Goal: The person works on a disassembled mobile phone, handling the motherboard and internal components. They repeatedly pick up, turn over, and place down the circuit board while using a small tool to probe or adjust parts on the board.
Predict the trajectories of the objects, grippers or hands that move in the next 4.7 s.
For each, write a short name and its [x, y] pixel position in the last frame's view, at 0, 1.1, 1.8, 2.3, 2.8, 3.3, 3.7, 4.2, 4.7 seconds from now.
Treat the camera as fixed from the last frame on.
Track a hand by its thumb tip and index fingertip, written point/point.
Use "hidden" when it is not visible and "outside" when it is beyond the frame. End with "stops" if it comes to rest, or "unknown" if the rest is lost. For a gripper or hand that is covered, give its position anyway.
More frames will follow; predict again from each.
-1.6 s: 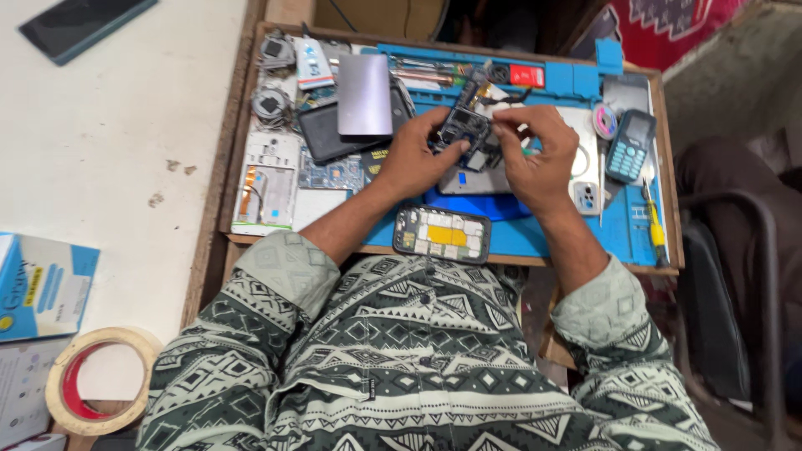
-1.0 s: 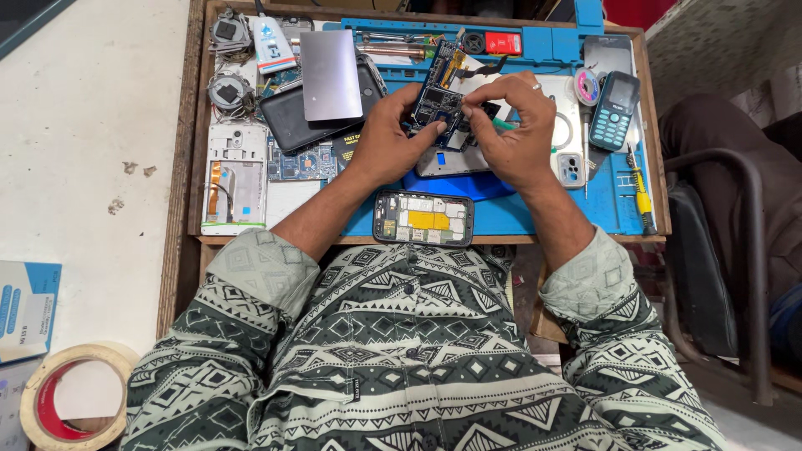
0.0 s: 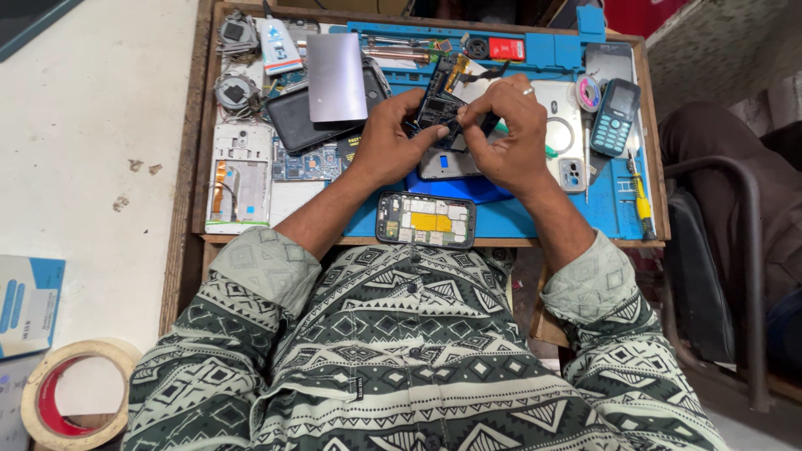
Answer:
right hand: [470, 121]/[470, 123] [454, 125]/[459, 103] [454, 119]/[456, 118] [453, 121]/[458, 114] [457, 120]/[462, 113] [460, 118]/[463, 112] [457, 117]/[462, 112] stops

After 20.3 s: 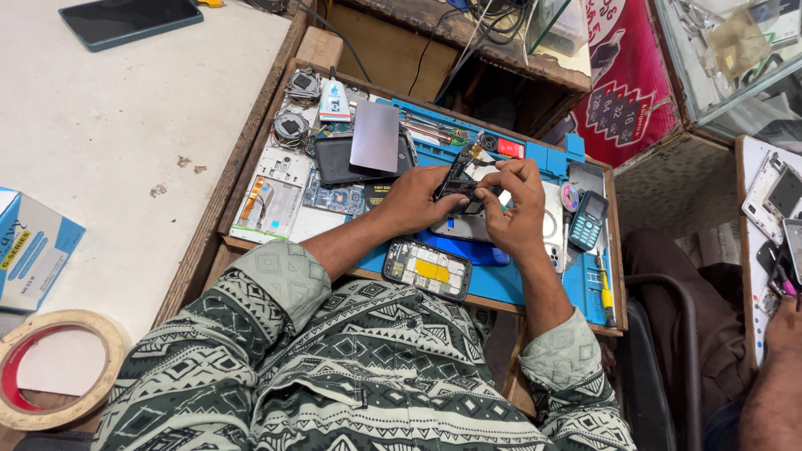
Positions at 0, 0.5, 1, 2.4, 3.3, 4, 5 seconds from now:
left hand: [465, 200]/[461, 184] [464, 200]/[459, 184] [464, 201]/[458, 187] [464, 199]/[463, 183] [459, 200]/[452, 187] [443, 191]/[436, 178] [466, 202]/[460, 188]

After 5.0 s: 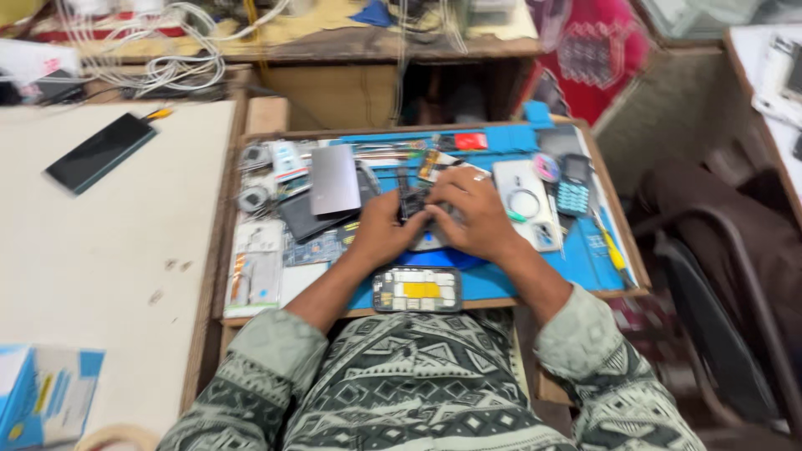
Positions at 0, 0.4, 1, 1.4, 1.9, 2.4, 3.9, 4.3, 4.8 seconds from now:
blue L-shaped phone motherboard: [415, 203] [415, 204] [413, 206] [415, 206] [413, 205] [412, 200] [409, 192] [371, 169] [384, 165]
left hand: [430, 215]/[422, 203] [428, 223]/[422, 206] [429, 224]/[422, 208] [430, 223]/[422, 209] [430, 220]/[422, 207] [426, 214]/[421, 202] [409, 191]/[408, 188] [368, 175]/[369, 169] [392, 175]/[383, 167]
right hand: [430, 213]/[436, 203] [430, 215]/[434, 206] [428, 216]/[431, 208] [429, 216]/[432, 208] [432, 214]/[435, 208] [434, 212]/[434, 206] [436, 205]/[437, 200] [468, 174]/[467, 170] [452, 185]/[451, 175]

